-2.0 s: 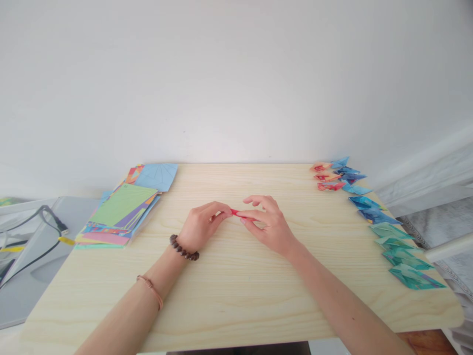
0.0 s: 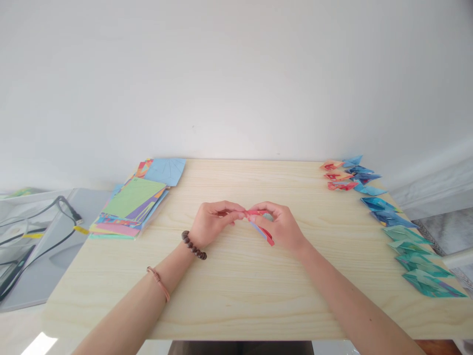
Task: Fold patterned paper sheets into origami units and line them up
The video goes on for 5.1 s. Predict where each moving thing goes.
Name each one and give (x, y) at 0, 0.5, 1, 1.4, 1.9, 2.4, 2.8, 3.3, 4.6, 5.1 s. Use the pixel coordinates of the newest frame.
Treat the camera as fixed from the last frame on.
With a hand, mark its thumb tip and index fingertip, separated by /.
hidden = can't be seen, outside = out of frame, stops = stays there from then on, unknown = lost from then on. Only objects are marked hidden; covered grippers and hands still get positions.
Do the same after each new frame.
red patterned origami paper: (256, 219) (255, 218) (247, 215) (253, 218) (254, 213) (258, 211) (252, 223) (253, 214) (251, 212) (249, 213)
left hand: (244, 215)/(245, 213) (240, 217)/(247, 215) (238, 214)/(242, 214) (242, 217)/(245, 217) (239, 207)/(238, 209) (245, 219)/(251, 214) (245, 221)/(247, 207) (239, 215)/(238, 207) (235, 212)/(238, 209) (236, 212)/(239, 209)
right hand: (252, 216)/(250, 215) (252, 215)/(250, 212) (253, 222)/(244, 215) (261, 223)/(253, 220) (259, 216)/(258, 206) (263, 208)/(261, 214) (253, 226)/(262, 236) (255, 218)/(252, 213) (261, 219)/(251, 214) (262, 217)/(250, 214)

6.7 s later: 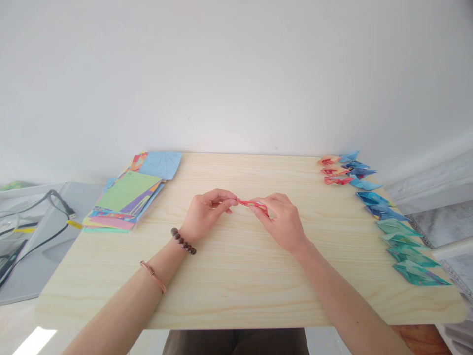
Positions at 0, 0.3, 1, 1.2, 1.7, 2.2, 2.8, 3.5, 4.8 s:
red patterned origami paper: (251, 204) (249, 206) (251, 207) (247, 202) (247, 196) (246, 199) (239, 202) (240, 201) (238, 207)
left hand: (236, 202)/(236, 200) (233, 202)/(234, 199) (228, 203)/(233, 201) (226, 198)/(228, 198) (230, 196)/(228, 196) (229, 194)/(228, 193) (225, 190)/(223, 187) (224, 190)/(227, 191) (235, 198)/(235, 197)
right hand: (257, 208)/(251, 204) (251, 211)/(250, 197) (264, 196)/(250, 194) (249, 213)/(249, 194) (261, 197)/(258, 197) (262, 193)/(255, 195) (260, 198)/(253, 213) (264, 197)/(262, 216) (244, 214)/(237, 211)

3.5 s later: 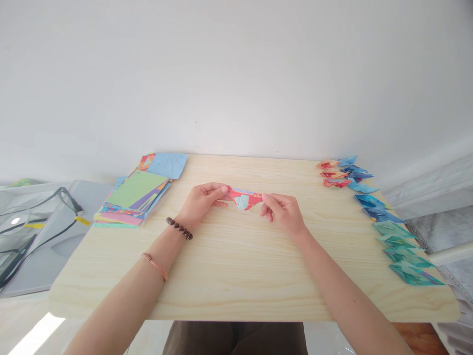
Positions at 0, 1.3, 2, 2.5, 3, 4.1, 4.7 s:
left hand: (228, 189)/(231, 190) (239, 197)/(238, 196) (241, 199)/(242, 188) (239, 207)/(248, 197) (241, 207)/(250, 195) (242, 204)/(245, 193) (238, 201)/(246, 193)
right hand: (266, 196)/(263, 215) (247, 212)/(241, 209) (248, 209)/(243, 206) (246, 210)/(244, 208) (250, 209)/(253, 217) (249, 209)/(244, 198) (254, 207)/(243, 198)

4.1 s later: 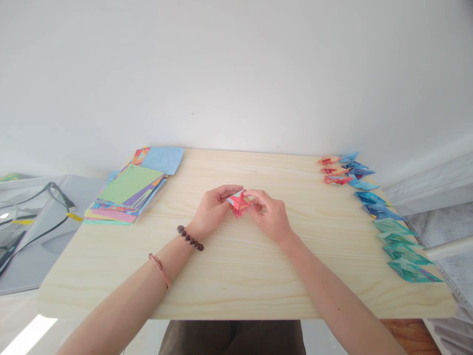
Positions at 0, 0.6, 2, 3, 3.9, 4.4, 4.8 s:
left hand: (241, 201)/(244, 189) (236, 197)/(245, 189) (241, 199)/(245, 194) (239, 196)/(246, 202) (245, 211)/(244, 215) stops
right hand: (248, 206)/(243, 195) (253, 204)/(242, 194) (248, 201)/(246, 209) (249, 202)/(252, 219) (249, 201)/(248, 203) (251, 199)/(250, 204) (253, 195)/(253, 200)

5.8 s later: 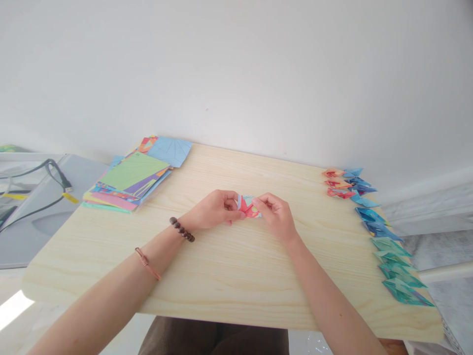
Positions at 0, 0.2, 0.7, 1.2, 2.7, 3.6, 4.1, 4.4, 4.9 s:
left hand: (246, 216)/(245, 213) (245, 217)/(246, 193) (245, 202)/(243, 209) (248, 216)/(243, 215) (235, 210)/(242, 209) (245, 215)/(248, 210) (242, 213)/(242, 210) (240, 207)/(237, 211) (241, 206)/(234, 210)
right hand: (256, 201)/(257, 210) (258, 200)/(258, 209) (254, 206)/(253, 214) (255, 203)/(255, 211) (253, 217)/(249, 210) (257, 211)/(251, 211) (256, 209)/(255, 212) stops

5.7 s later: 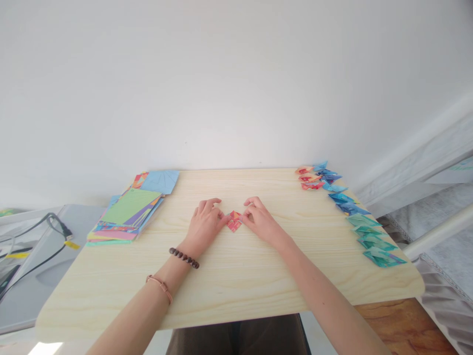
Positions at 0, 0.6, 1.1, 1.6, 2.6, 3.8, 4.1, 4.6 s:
left hand: (229, 217)/(223, 221) (229, 217)/(231, 214) (233, 219)/(232, 215) (233, 218)/(232, 216) (226, 223)/(233, 216) (229, 224)/(230, 218) (229, 220)/(231, 217) (228, 219)/(231, 223)
right hand: (242, 216)/(245, 222) (244, 217)/(243, 212) (241, 218)/(241, 218) (242, 218)/(240, 218) (244, 221)/(237, 217) (238, 220)/(238, 220) (239, 218)/(237, 218) (241, 218)/(244, 224)

